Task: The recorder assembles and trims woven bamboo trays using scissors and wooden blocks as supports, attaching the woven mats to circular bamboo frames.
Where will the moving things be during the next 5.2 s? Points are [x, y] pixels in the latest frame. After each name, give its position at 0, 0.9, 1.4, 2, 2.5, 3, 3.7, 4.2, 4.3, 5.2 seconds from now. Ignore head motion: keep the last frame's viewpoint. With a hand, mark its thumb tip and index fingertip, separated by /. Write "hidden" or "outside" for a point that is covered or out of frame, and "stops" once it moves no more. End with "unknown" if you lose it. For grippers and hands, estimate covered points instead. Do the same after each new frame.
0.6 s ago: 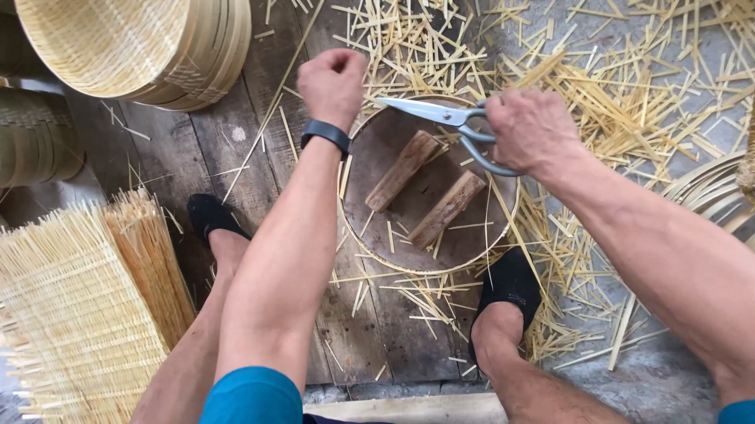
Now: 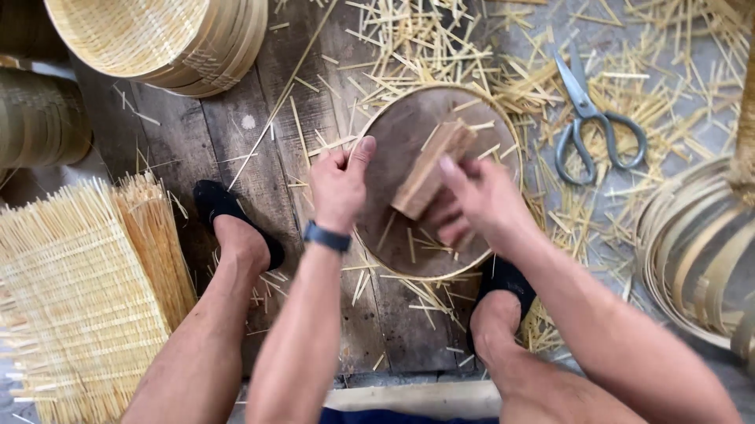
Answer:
round woven bamboo tray: [434, 183] [331, 115] [399, 169] [400, 116] outside [50, 2] outside stops
dark round wooden disc: [434, 183] [477, 207] [294, 205] stops
square woven bamboo mat: [73, 304] [73, 304] [73, 304] [73, 304] [73, 304] [73, 304] [2, 348] outside outside [113, 342]
left hand: [371, 144]/[360, 177] [197, 90]/[221, 148] [310, 110]/[320, 126] [386, 217]/[399, 198] [157, 70]/[164, 48] [174, 81]/[131, 48] [149, 234]/[78, 207] [206, 300]/[160, 285] [210, 317]/[163, 305] [163, 218]/[106, 194]
right hand: [434, 164]/[446, 177] [494, 238]/[486, 229] [500, 239]/[491, 226] [509, 223]/[497, 217] [532, 222]/[521, 218] [540, 213]/[529, 212] [474, 208]/[464, 212] [478, 181]/[469, 180] [494, 172]/[487, 169] [509, 195]/[499, 196]

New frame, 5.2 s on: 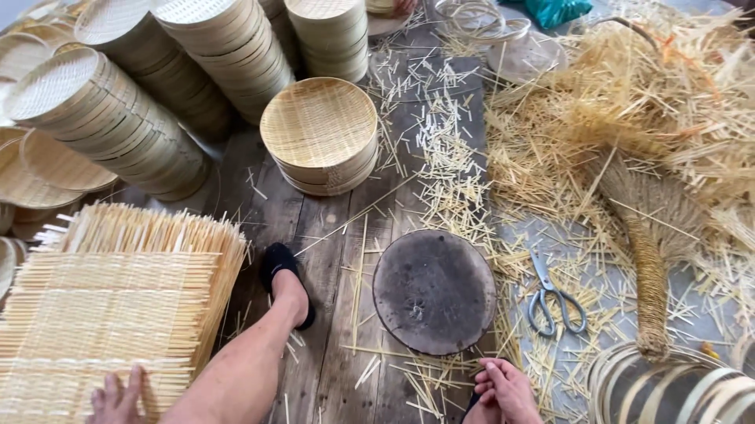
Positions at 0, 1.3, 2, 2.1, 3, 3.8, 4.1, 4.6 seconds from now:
square woven bamboo mat: [100, 336] [146, 285] [161, 285] [161, 285] [161, 285] [161, 285] [161, 285] hidden
square woven bamboo mat: [147, 233] [163, 399] [47, 225] [103, 206] [457, 276] [457, 263] [470, 275] [474, 275]
bamboo hoop: hidden hidden hidden hidden [741, 407] [741, 407] [741, 407] outside
left hand: [245, 252]/[228, 215] [104, 391]/[106, 368] outside [34, 194]/[39, 192] [418, 296]/[390, 262] [440, 340]/[463, 296] [452, 359]/[474, 304] [458, 359]/[481, 308]
right hand: [489, 364]/[479, 364] [535, 337]/[528, 338] [526, 343]/[517, 340] [515, 331]/[507, 330] [534, 301]/[544, 293] [502, 300]/[522, 288] [610, 355]/[632, 345] outside

